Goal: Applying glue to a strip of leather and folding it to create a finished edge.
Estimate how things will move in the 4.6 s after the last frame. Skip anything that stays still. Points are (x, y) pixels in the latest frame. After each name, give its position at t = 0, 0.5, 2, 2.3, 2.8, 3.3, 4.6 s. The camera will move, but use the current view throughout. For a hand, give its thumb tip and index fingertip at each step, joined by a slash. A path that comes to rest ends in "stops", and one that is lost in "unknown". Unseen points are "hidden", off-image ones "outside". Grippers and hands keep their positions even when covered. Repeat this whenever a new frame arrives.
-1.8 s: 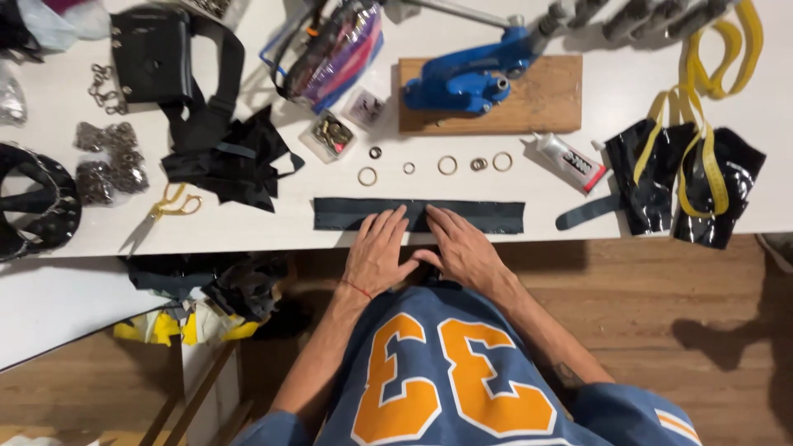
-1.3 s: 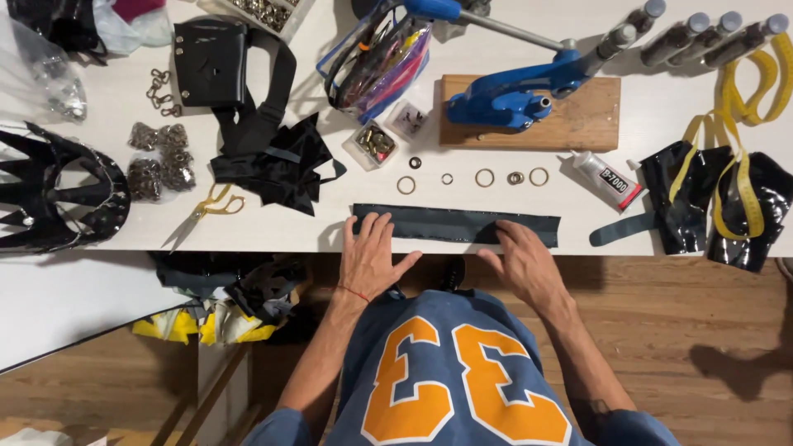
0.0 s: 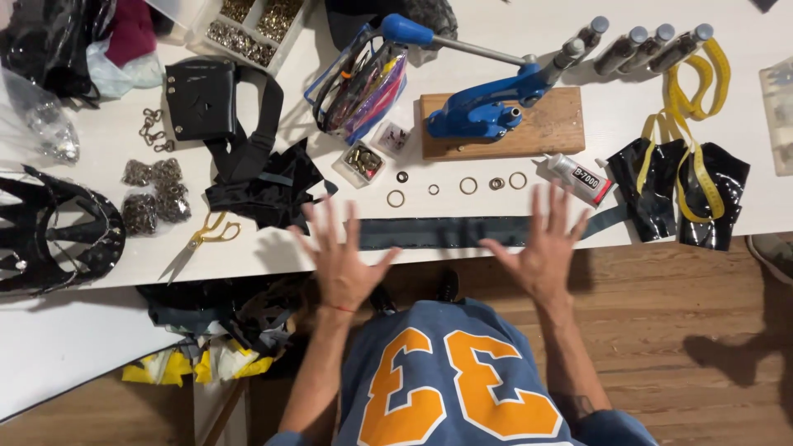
left hand: (405, 253)/(356, 200) (328, 240)/(324, 223) (312, 216)/(258, 194) (461, 328)/(487, 288) (501, 230)/(506, 204) (492, 235)/(502, 224) (508, 248)/(511, 233)
right hand: (478, 247)/(533, 187) (567, 228)/(570, 210) (585, 222)/(605, 199) (485, 286)/(474, 270) (542, 222)/(522, 206) (526, 259)/(524, 223) (520, 249)/(538, 214)

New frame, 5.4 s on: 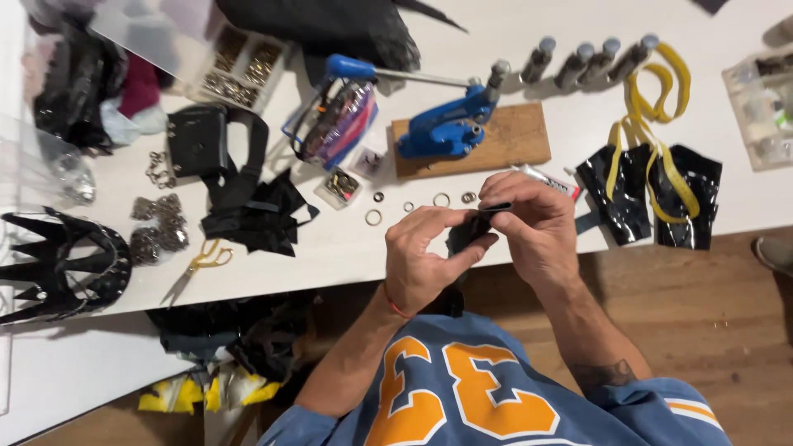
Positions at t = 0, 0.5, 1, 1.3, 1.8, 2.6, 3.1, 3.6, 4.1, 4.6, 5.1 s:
long black leather strip: (466, 235) (416, 259) (388, 245) (406, 251) (393, 274) (467, 381) (444, 238) (416, 245) (403, 216) (398, 217) (395, 217)
left hand: (486, 240)/(471, 217) (468, 241)/(444, 220) (441, 223)/(427, 203) (446, 220)/(435, 207) (452, 237)/(439, 225) (492, 314)/(501, 296) (455, 206)/(449, 199) (424, 183)/(412, 172) (403, 170)/(393, 156) (405, 149)/(385, 114) (393, 146)/(327, 97)
right hand: (492, 221)/(496, 207) (474, 228)/(475, 208) (459, 222)/(465, 207) (472, 215)/(474, 199) (471, 231)/(480, 214) (507, 312)/(502, 298) (440, 247)/(478, 155) (430, 210)/(438, 181) (416, 216)/(422, 187) (410, 218)/(415, 198) (410, 217)/(415, 203)

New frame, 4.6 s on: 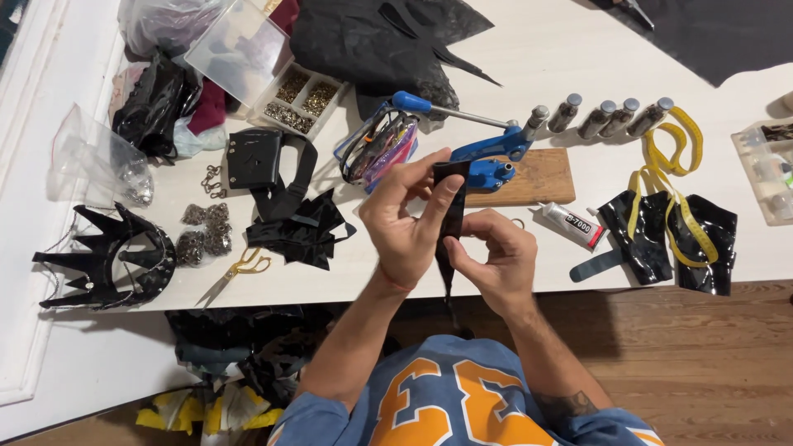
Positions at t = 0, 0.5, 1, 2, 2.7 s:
left hand: (459, 182)/(446, 155) (446, 180)/(401, 138) (459, 216)/(449, 171) (436, 216)/(432, 203) (429, 225)/(428, 210)
right hand: (447, 244)/(454, 227) (445, 244)/(451, 233) (456, 237)/(466, 230) (452, 250)/(460, 242) (455, 260)/(464, 251)

